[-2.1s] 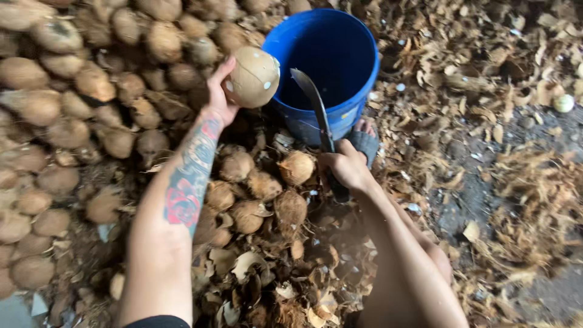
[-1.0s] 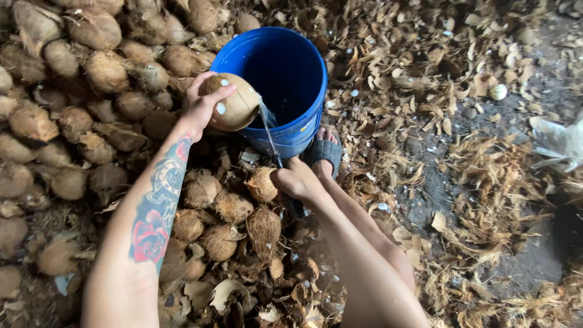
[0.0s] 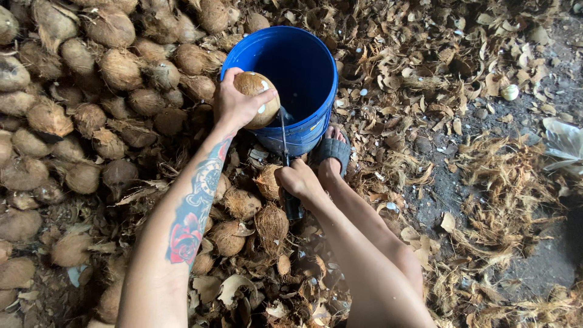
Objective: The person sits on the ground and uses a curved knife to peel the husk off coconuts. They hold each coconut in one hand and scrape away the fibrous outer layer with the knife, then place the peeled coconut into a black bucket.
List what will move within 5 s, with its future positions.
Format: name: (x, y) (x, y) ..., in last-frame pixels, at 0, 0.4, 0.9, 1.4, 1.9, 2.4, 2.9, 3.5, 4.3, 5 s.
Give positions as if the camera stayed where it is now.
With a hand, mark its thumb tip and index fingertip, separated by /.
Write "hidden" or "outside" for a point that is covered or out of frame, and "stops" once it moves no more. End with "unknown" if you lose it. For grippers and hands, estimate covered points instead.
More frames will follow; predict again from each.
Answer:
smooth peeled coconut: (253, 100) (261, 99) (266, 98) (271, 99) (254, 107) (161, 254) outside outside outside outside
curved knife with black handle: (285, 150) (283, 155) (282, 156) (284, 158) (282, 160) (264, 180) (266, 296) hidden hidden hidden
left hand: (276, 96)/(246, 74) (285, 100)/(256, 77) (291, 106)/(260, 75) (295, 111)/(265, 74) (278, 118)/(240, 86) (114, 273)/(144, 252) outside outside outside outside
right hand: (279, 182)/(281, 190) (272, 185)/(272, 192) (268, 183)/(265, 188) (270, 179)/(268, 182) (262, 186)/(260, 188) (254, 214)/(261, 214) (287, 282)/(304, 269) outside outside outside

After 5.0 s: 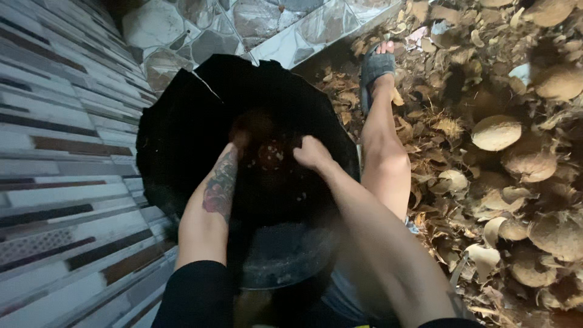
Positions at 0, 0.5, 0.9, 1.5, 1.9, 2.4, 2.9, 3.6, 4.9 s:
curved knife with black handle: hidden hidden (427, 232) (427, 232) (427, 232) (427, 232) (425, 232) (469, 225) (500, 280)
brown fibrous coconut: (420, 135) (420, 135) (420, 135) (420, 135) (420, 135) (419, 132) (416, 140) (412, 165) (389, 197)
left hand: (251, 134)/(254, 119) (182, 105)/(176, 104) (340, 85)/(337, 71) (410, 155)/(390, 136) (423, 146)/(397, 118) (429, 151)/(400, 115) (410, 161)/(399, 120) (404, 177)/(388, 157) (373, 172)/(382, 183)
right hand: (293, 155)/(297, 154) (281, 127)/(278, 115) (479, 195)/(474, 197) (436, 230)/(430, 229) (411, 262)/(413, 251) (413, 262)/(417, 244) (406, 259)/(405, 260) (431, 218)/(425, 219) (432, 270)/(431, 276)

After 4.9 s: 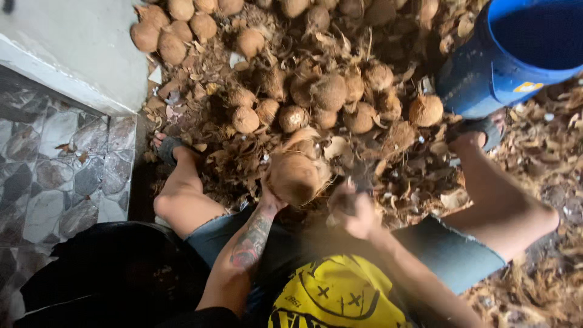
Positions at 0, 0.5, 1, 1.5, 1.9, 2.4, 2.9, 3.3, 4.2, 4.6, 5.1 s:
curved knife with black handle: (357, 187) (380, 223) (396, 215) (331, 173) (326, 174) (340, 173) (352, 157) stops
brown fibrous coconut: (295, 177) (286, 169) (287, 169) (278, 165) (279, 166) (278, 166) (288, 173) (299, 179) (305, 196) (304, 207) (304, 200)
left hand: (267, 168)/(288, 169) (262, 169)/(277, 162) (258, 169)/(275, 160) (256, 173)/(278, 153) (258, 160)/(281, 147) (234, 166)/(258, 160) (261, 152)/(281, 152) (270, 155)/(289, 160) (297, 177)/(309, 183) (284, 189)/(302, 183) (289, 184)/(313, 172)
right hand: (333, 212)/(333, 217) (332, 205)/(335, 217) (327, 206)/(330, 218) (326, 213)/(332, 216) (329, 211)/(334, 218) (339, 201)/(347, 207) (320, 165)/(324, 160) (325, 178)/(332, 185) (329, 164)/(315, 185) (431, 119)/(409, 142) (330, 148)/(327, 162)

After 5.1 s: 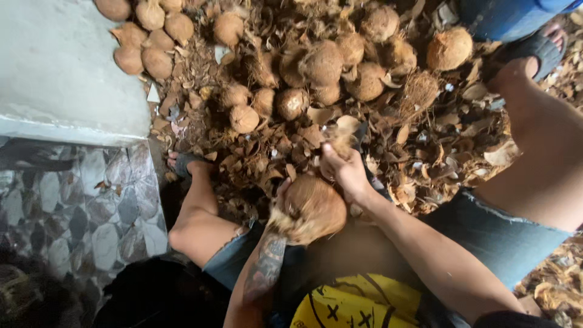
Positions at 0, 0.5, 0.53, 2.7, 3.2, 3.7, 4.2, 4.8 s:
brown fibrous coconut: (312, 209) (317, 196) (314, 198) (317, 182) (312, 181) (310, 196) (307, 168) (304, 167)
left hand: (291, 196)/(315, 176) (289, 203)/(321, 172) (288, 204)/(321, 172) (296, 168)/(302, 165) (291, 173)/(292, 176) (283, 190)/(276, 182) (282, 163)/(305, 155) (272, 168)/(294, 160)
right hand: (327, 147)/(327, 164) (390, 106)/(381, 126) (407, 102)/(397, 123) (327, 160)/(328, 162) (306, 176)/(314, 169) (312, 160)/(320, 169) (348, 187)/(335, 183) (359, 195)/(359, 183)

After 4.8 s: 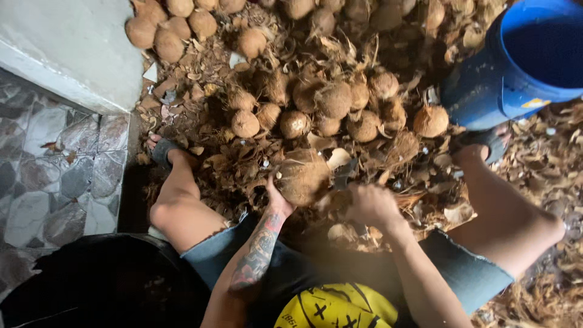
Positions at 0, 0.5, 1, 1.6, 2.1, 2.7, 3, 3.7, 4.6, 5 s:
curved knife with black handle: (344, 180) (344, 180) (344, 180) (344, 180) (344, 180) (344, 197) (350, 170) (324, 203) (356, 210) (317, 202)
brown fibrous coconut: (302, 178) (309, 187) (294, 182) (298, 191) (295, 189) (288, 181) (278, 166) (284, 174) (287, 175) (290, 171)
left hand: (274, 170)/(293, 170) (292, 173)/(305, 176) (258, 171)/(280, 175) (275, 179)/(292, 181) (268, 181)/(290, 184) (273, 166)/(304, 155) (251, 168)/(278, 152) (257, 170)/(274, 162) (260, 175)/(280, 166) (263, 171)/(280, 164)
right hand: (353, 211)/(353, 202) (328, 192)/(330, 177) (407, 178)/(410, 170) (383, 114)/(398, 123) (387, 84)/(385, 91) (339, 202)/(349, 199) (341, 205)/(342, 210) (327, 241)/(326, 233) (337, 247)/(355, 220) (320, 243)/(325, 252)

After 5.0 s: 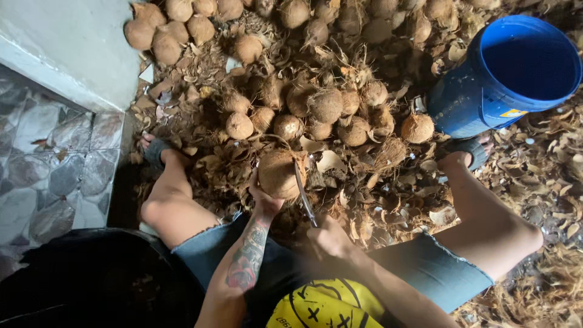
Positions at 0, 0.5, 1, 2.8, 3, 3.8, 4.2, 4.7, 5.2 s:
curved knife with black handle: (305, 199) (287, 195) (307, 197) (417, 193) (379, 214) (402, 235) (419, 249) (358, 181) (344, 177)
left hand: (255, 174)/(271, 167) (256, 172)/(276, 165) (255, 173)/(275, 169) (245, 174)/(272, 164) (256, 174)/(273, 163) (242, 176)/(262, 163) (270, 173)/(283, 172) (262, 169)/(274, 168) (262, 169)/(272, 168)
right hand: (308, 243)/(312, 252) (309, 241)/(309, 238) (316, 244)/(320, 237) (370, 233)/(386, 242) (332, 235)/(324, 241) (313, 224)/(321, 225) (340, 247)/(334, 234) (337, 232)/(341, 230) (337, 223)/(345, 230)

